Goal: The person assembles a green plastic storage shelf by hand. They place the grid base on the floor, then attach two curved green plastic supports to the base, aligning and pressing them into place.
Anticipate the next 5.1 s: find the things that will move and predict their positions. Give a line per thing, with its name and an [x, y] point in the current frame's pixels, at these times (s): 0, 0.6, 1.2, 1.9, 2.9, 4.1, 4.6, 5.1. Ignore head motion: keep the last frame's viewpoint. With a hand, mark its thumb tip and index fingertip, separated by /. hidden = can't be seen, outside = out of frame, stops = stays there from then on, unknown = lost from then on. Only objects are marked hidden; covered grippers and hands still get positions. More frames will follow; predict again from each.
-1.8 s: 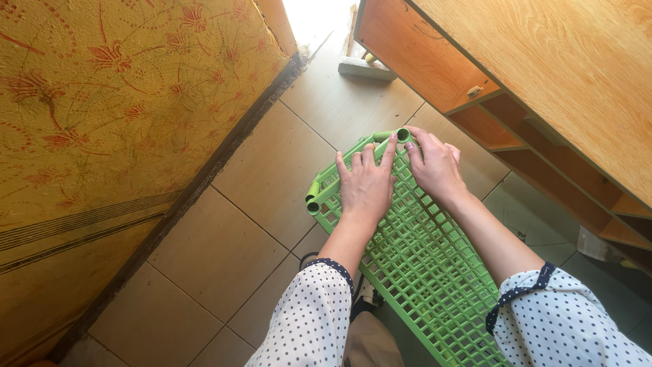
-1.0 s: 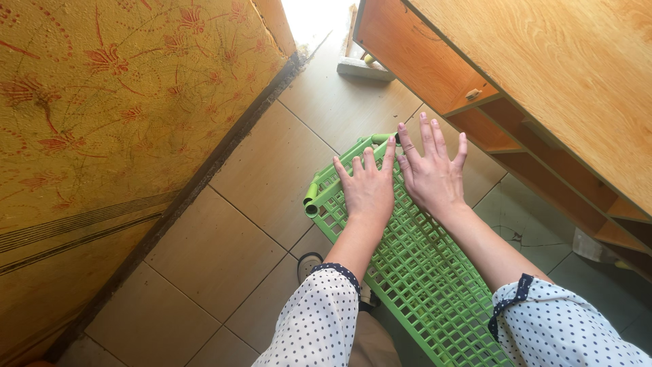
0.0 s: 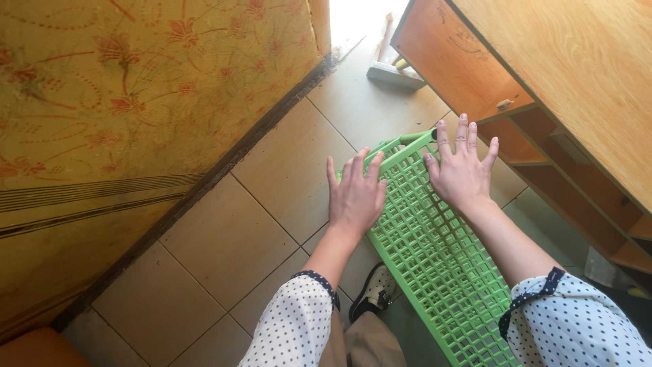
green plastic grid shelf: [448, 260] [421, 271] [424, 271] [428, 272] [431, 271] [428, 269] [432, 265] [424, 263]
left hand: [385, 182]/[379, 153] [313, 208]/[308, 185] [325, 206]/[324, 189] [320, 196]/[324, 192] [321, 206]/[322, 196] [317, 203]/[323, 196] [328, 213]/[330, 199] [315, 215]/[308, 186]
right hand: [427, 155]/[442, 119] [349, 181]/[348, 151] [336, 193]/[333, 178] [338, 199]/[334, 189] [343, 198]/[337, 193] [338, 197]/[333, 192] [340, 199]/[335, 191] [311, 214]/[308, 173]

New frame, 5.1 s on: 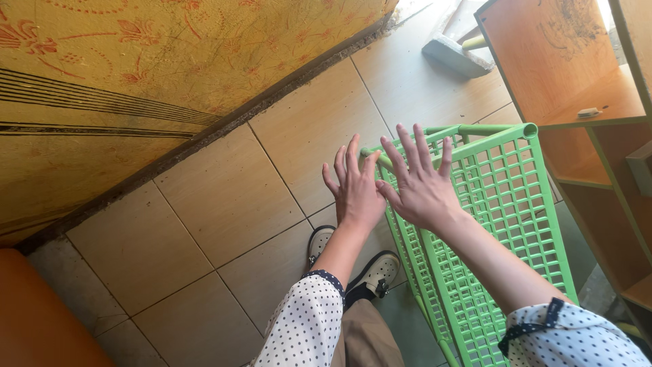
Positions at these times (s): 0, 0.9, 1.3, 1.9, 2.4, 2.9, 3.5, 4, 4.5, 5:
green plastic grid shelf: [501, 267] [496, 258] [497, 261] [478, 280] [468, 274] [472, 274] [471, 281] [484, 305] stops
left hand: [376, 186]/[377, 154] [362, 189]/[362, 151] [377, 186]/[382, 147] [492, 179]/[509, 135] [488, 179]/[502, 135] [488, 179]/[503, 135] [482, 182]/[501, 137] [589, 224]/outside outside outside
right hand: [379, 184]/[386, 140] [382, 189]/[388, 143] [386, 190]/[394, 138] [500, 175]/[521, 139] [493, 176]/[511, 139] [494, 176]/[511, 140] [494, 183]/[509, 143] [629, 230]/outside outside outside

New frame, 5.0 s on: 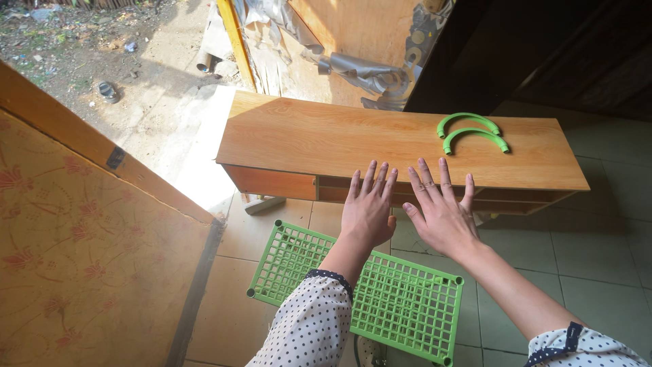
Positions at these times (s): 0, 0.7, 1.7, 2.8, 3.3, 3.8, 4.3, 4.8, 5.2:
green plastic grid shelf: [354, 291] [354, 291] [354, 291] [365, 292] [366, 293] [369, 290] [369, 289] stops
left hand: [392, 219]/[392, 168] [426, 260]/[440, 215] [451, 307]/[459, 277] [487, 313]/[471, 291] [483, 307]/[475, 290] [479, 302]/[473, 290] [479, 300]/[473, 289] [476, 300]/[469, 289] [474, 301]/[468, 289]
right hand: [406, 206]/[412, 169] [456, 253]/[464, 220] [508, 321]/[510, 295] [478, 321]/[470, 295] [477, 318]/[470, 300] [479, 317]/[472, 298] [478, 317]/[472, 299] [478, 316]/[472, 299] [498, 319]/[486, 280]

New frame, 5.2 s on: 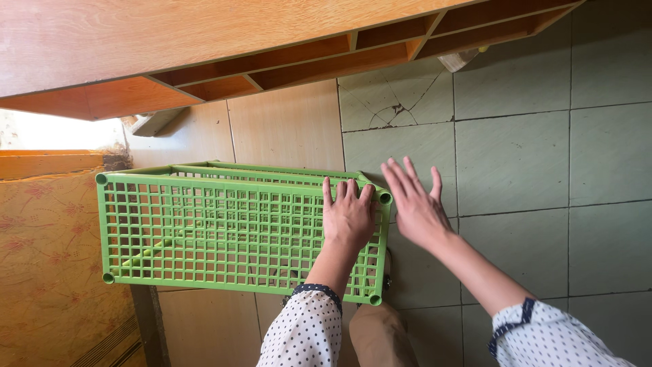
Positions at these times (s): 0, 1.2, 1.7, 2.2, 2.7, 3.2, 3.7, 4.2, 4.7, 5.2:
green plastic grid shelf: [242, 238] [235, 235] [234, 240] [232, 242] [239, 234] [239, 234] [222, 252] stops
left hand: [374, 203]/[367, 187] [372, 206]/[368, 191] [372, 206]/[367, 190] [365, 228]/[367, 195] [354, 256]/[350, 223] [332, 311]/[331, 282] [353, 326]/[355, 296] [353, 333]/[356, 299] [363, 335]/[359, 300] [363, 338]/[363, 300]
right hand: [410, 208]/[389, 166] [397, 216]/[383, 177] [397, 216]/[384, 179] [396, 218]/[385, 174] [401, 272]/[375, 236] [393, 281]/[370, 253] [379, 300]/[375, 295] [379, 302]/[375, 303] [374, 302]/[371, 301] [374, 306]/[371, 305]

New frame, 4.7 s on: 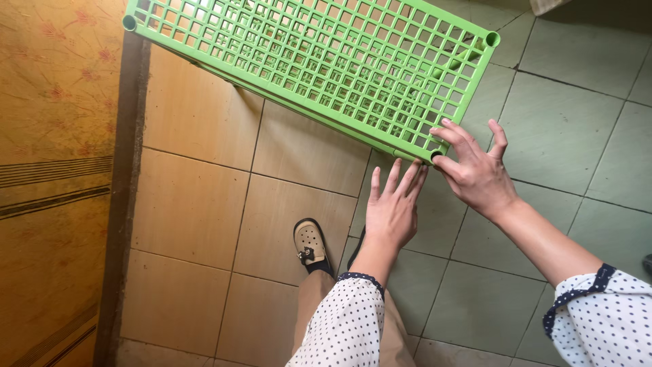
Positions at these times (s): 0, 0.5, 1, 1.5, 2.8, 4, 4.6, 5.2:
green plastic grid shelf: [308, 43] [310, 43] [312, 43] [310, 49] [307, 42] [307, 62] [303, 50] [289, 13]
left hand: [408, 205]/[423, 163] [404, 209]/[425, 165] [394, 210]/[409, 168] [399, 197]/[430, 156] [421, 198]/[429, 146] [374, 137]/[384, 86] [232, 97]/[182, 57] [223, 79]/[172, 40]
right hand: [442, 166]/[438, 164] [440, 169]/[437, 168] [448, 172]/[439, 154] [443, 184]/[441, 142] [443, 166]/[454, 123] [440, 124]/[480, 63] [248, 51]/outside [248, 44]/outside

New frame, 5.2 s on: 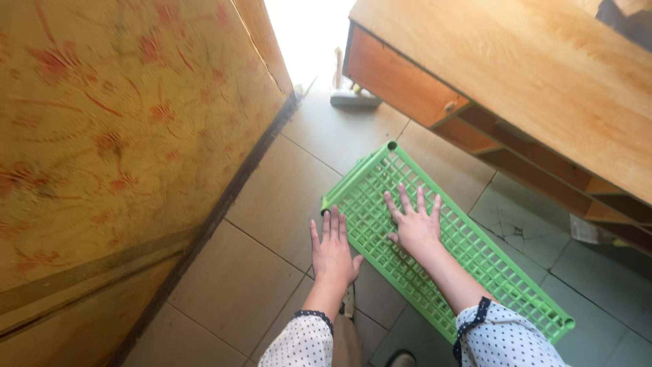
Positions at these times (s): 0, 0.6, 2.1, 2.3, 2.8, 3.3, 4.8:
green plastic grid shelf: [438, 248] [415, 310] stops
left hand: [361, 257]/[339, 212] [410, 240]/[407, 190] unknown
right hand: [389, 237]/[386, 193] [476, 263]/[489, 224] unknown

